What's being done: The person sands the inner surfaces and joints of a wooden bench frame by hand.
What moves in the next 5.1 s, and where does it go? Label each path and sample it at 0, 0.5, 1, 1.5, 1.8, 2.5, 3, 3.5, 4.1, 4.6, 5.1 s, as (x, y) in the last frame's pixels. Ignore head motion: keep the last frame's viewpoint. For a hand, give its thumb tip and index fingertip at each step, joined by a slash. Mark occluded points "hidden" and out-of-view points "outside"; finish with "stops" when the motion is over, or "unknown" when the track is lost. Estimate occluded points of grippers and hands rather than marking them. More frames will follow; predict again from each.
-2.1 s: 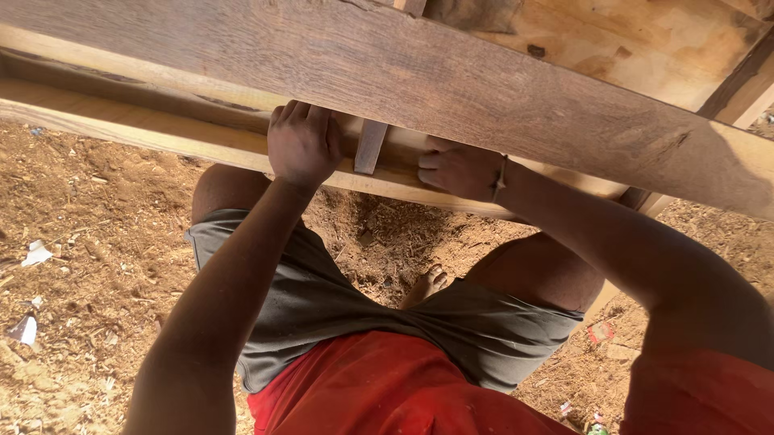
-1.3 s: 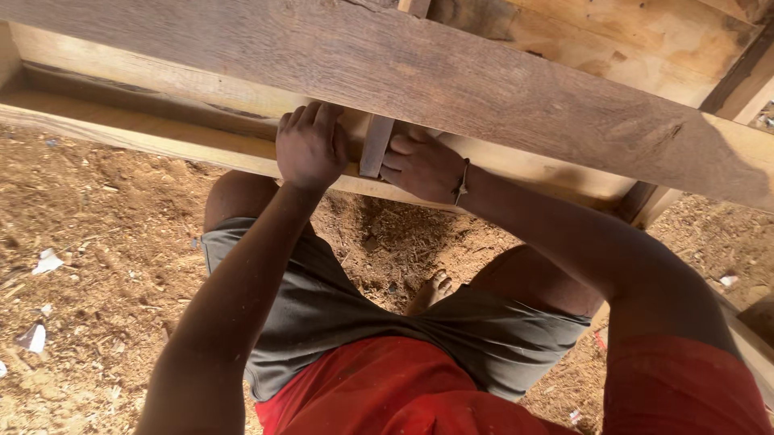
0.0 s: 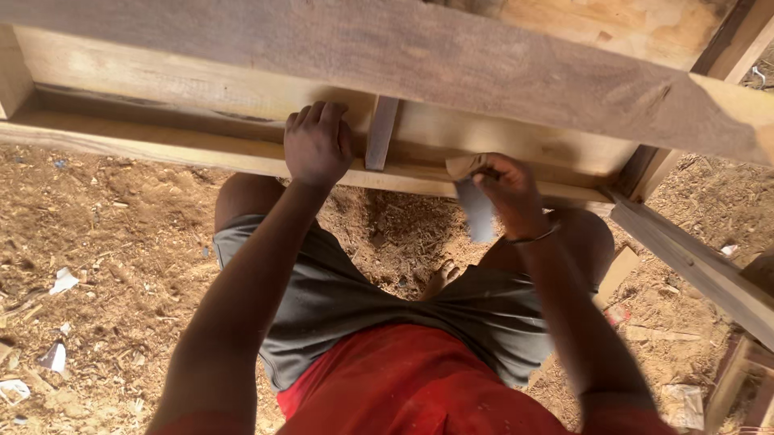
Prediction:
flat metal scraper blade: (473, 199) (472, 203) (481, 161) (473, 185) (521, 42) outside outside outside (466, 164) (418, 204) (441, 196)
left hand: (337, 118)/(341, 111) (338, 122)/(346, 101) (344, 120)/(350, 105) (348, 133)/(339, 130) (350, 155)/(336, 133) (344, 146)/(339, 134) (342, 142)/(339, 128) (344, 138)/(340, 131) (359, 141)/(356, 131) (362, 138)/(356, 129) (214, 109)/(206, 80)
right hand: (473, 178)/(468, 169) (482, 185)/(482, 159) (506, 149)/(502, 122) (495, 149)/(466, 147) (534, 22)/outside outside outside outside (468, 143)/(457, 118) (426, 190)/(411, 173) (454, 183)/(438, 155)

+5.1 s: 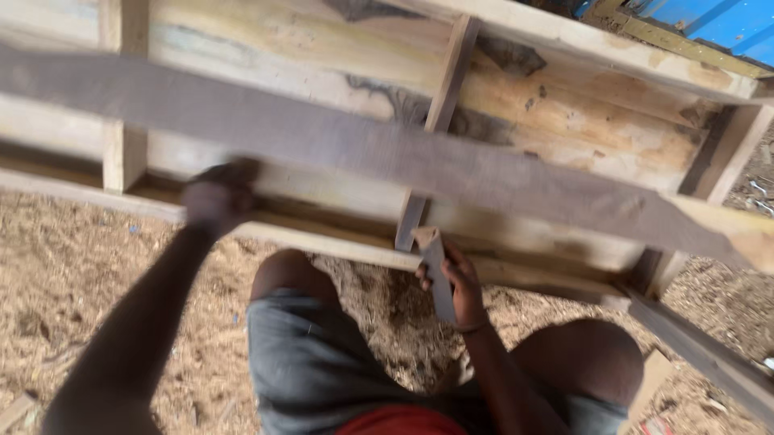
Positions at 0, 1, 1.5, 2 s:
flat metal scraper blade: (437, 275) (376, 259) (393, 237) (396, 221)
left hand: (248, 197)/(244, 175) (277, 203)/(267, 199) (294, 191)/(291, 186) (279, 199)/(276, 178)
right hand: (447, 265)/(435, 237) (388, 258)/(382, 243) (391, 239)/(406, 224) (394, 236)/(406, 220)

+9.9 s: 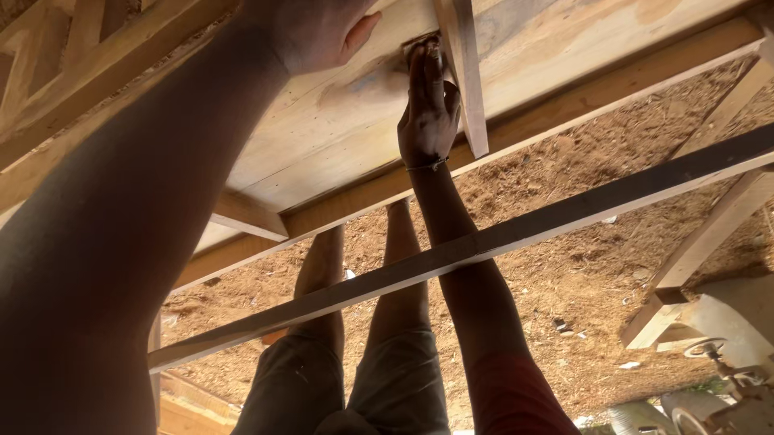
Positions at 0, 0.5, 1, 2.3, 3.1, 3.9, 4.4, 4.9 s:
flat metal scraper blade: (415, 75) (397, 101) (413, 207) (379, 100) (387, 94) (359, 114) (373, 106) (366, 110)
right hand: (418, 88)/(418, 54) (387, 96)/(412, 54) (404, 206)/(403, 193) (368, 105)/(388, 84) (377, 96)/(394, 69) (350, 121)/(361, 100) (355, 108)/(366, 95) (358, 115)/(365, 103)

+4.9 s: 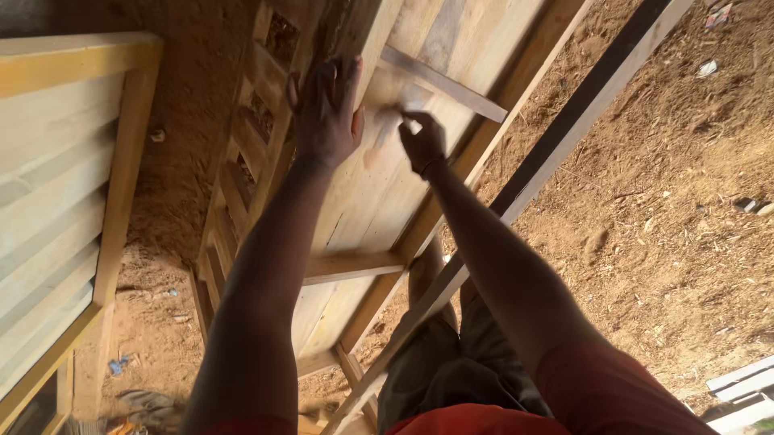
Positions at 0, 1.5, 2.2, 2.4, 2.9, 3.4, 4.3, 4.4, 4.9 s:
flat metal scraper blade: (409, 123) (393, 133) (405, 113) (387, 161) (477, 210) outside outside outside outside
left hand: (359, 106)/(352, 55) (361, 110)/(354, 60) (364, 106)/(352, 59) (368, 110)/(358, 64) (375, 101)/(361, 53) (467, 111)/(444, 66) (692, 21)/outside outside outside
right hand: (404, 131)/(406, 119) (389, 155)/(393, 133) (399, 136)/(402, 117) (384, 176)/(385, 160) (482, 232)/(462, 194) outside outside outside outside

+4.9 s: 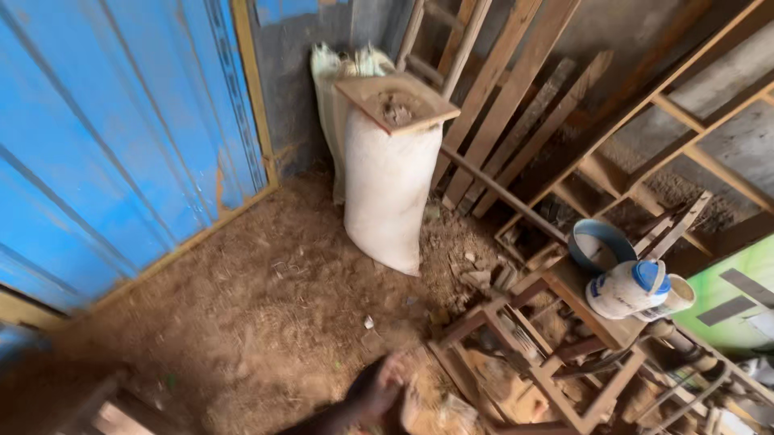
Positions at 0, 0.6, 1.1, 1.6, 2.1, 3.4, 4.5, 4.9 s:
flat metal scraper blade: (417, 348) (446, 246) (391, 228) (374, 256) (378, 275) (401, 344) (368, 371) outside
left hand: (396, 381)/(398, 349) (378, 317)/(376, 310) (379, 280)/(375, 279) (371, 275)/(372, 268) (373, 305)/(376, 284) (301, 423)/(304, 420) outside outside
right hand: (442, 371)/(442, 350) (440, 254)/(438, 240) (397, 233)/(400, 234) (381, 258)/(374, 257) (386, 276)/(380, 275) (392, 336)/(382, 324) (378, 378)/(354, 375) outside

